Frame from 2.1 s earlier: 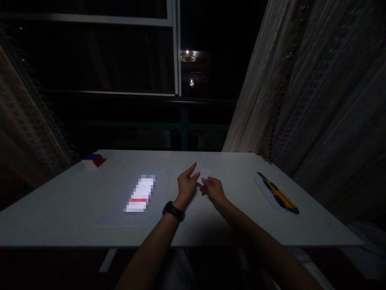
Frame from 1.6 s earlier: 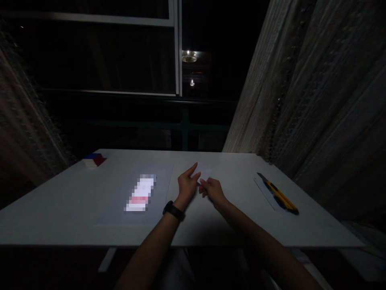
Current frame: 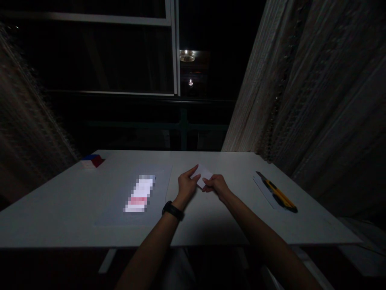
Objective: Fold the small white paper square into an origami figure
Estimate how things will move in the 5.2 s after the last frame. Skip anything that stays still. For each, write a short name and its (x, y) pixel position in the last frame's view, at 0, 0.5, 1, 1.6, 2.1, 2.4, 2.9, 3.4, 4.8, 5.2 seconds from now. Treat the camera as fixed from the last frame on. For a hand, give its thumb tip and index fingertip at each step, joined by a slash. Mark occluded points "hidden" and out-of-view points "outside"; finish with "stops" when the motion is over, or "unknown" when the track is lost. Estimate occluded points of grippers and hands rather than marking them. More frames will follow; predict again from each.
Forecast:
small white folded paper: (203, 176) (200, 175) (203, 189) (205, 192) (202, 191) (199, 183) (210, 187) (217, 191) (205, 181) (207, 176)
left hand: (200, 176)/(197, 166) (200, 175)/(193, 164) (203, 175)/(200, 172) (203, 178)/(202, 182) (198, 175)/(197, 180) (194, 170)/(193, 176) (207, 181)/(206, 185) (208, 187)/(209, 193) (199, 173)/(200, 175) (202, 174)/(202, 166)
right hand: (201, 179)/(207, 183) (205, 173)/(207, 179) (206, 179)/(207, 181) (204, 181)/(206, 185) (211, 187)/(211, 189) (211, 175)/(211, 175) (210, 174)/(212, 178) (215, 177)/(218, 181) (212, 184)/(209, 176) (213, 181)/(209, 170)

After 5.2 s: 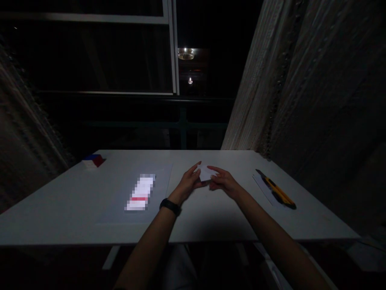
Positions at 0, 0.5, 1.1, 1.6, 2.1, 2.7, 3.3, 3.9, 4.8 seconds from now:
left hand: (200, 170)/(201, 163) (201, 171)/(201, 162) (202, 176)/(200, 166) (198, 170)/(196, 174) (204, 176)/(203, 175) (203, 174)/(203, 175) (208, 178)/(206, 179) (206, 178)/(203, 178) (206, 180)/(203, 181)
right hand: (211, 178)/(208, 168) (214, 174)/(209, 168) (214, 172)/(209, 168) (208, 183)/(206, 169) (209, 195)/(203, 187) (211, 183)/(206, 183) (208, 176)/(209, 178) (211, 172)/(212, 170) (210, 174)/(210, 171)

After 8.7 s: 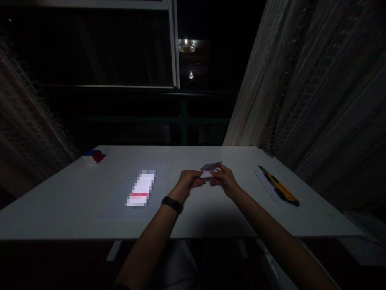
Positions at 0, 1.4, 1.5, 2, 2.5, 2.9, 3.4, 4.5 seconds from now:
left hand: (203, 173)/(202, 174) (203, 173)/(203, 173) (203, 173)/(203, 173) (202, 175)/(203, 171) (202, 175)/(204, 171) (202, 173)/(203, 168) (198, 171)/(199, 164) (199, 169)/(199, 163)
right hand: (211, 173)/(211, 168) (211, 175)/(211, 170) (211, 175)/(211, 169) (212, 177)/(210, 170) (211, 179)/(208, 169) (207, 179)/(207, 169) (199, 174)/(201, 167) (198, 173)/(205, 166)

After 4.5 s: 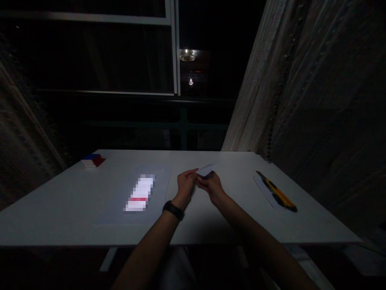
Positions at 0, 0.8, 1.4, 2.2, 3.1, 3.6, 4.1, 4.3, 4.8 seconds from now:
small white folded paper: (206, 171) (207, 172) (206, 172) (206, 174) (204, 173) (204, 177) (204, 180) stops
left hand: (198, 175)/(199, 169) (199, 176)/(200, 170) (199, 176)/(199, 170) (200, 178)/(201, 174) (203, 177)/(202, 175) (200, 179)/(200, 174) (201, 182)/(202, 176) stops
right hand: (198, 179)/(204, 172) (198, 181)/(203, 172) (201, 180)/(206, 171) (207, 178)/(206, 172) (207, 176)/(207, 173) (207, 180)/(207, 172) (209, 183)/(205, 175) (210, 182)/(206, 175) (206, 186)/(202, 176)

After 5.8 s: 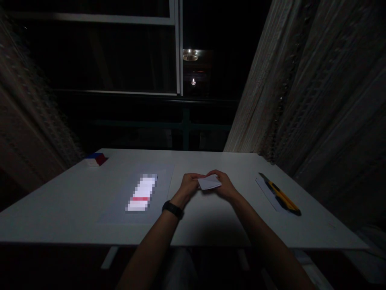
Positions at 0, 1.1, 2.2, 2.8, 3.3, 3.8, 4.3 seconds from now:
small white folded paper: (209, 183) (210, 176) (200, 168) (206, 173) (209, 174) (209, 175) (207, 180)
left hand: (204, 183)/(206, 177) (206, 181)/(203, 175) (200, 178)/(198, 173) (205, 182)/(207, 181) (203, 182)/(206, 182) (205, 179)/(208, 174) (202, 180)/(202, 180)
right hand: (207, 187)/(207, 177) (211, 183)/(214, 173) (208, 181)/(202, 179) (208, 179)/(206, 180) (215, 177)/(211, 179) (215, 178)/(211, 179) (221, 180)/(217, 182)

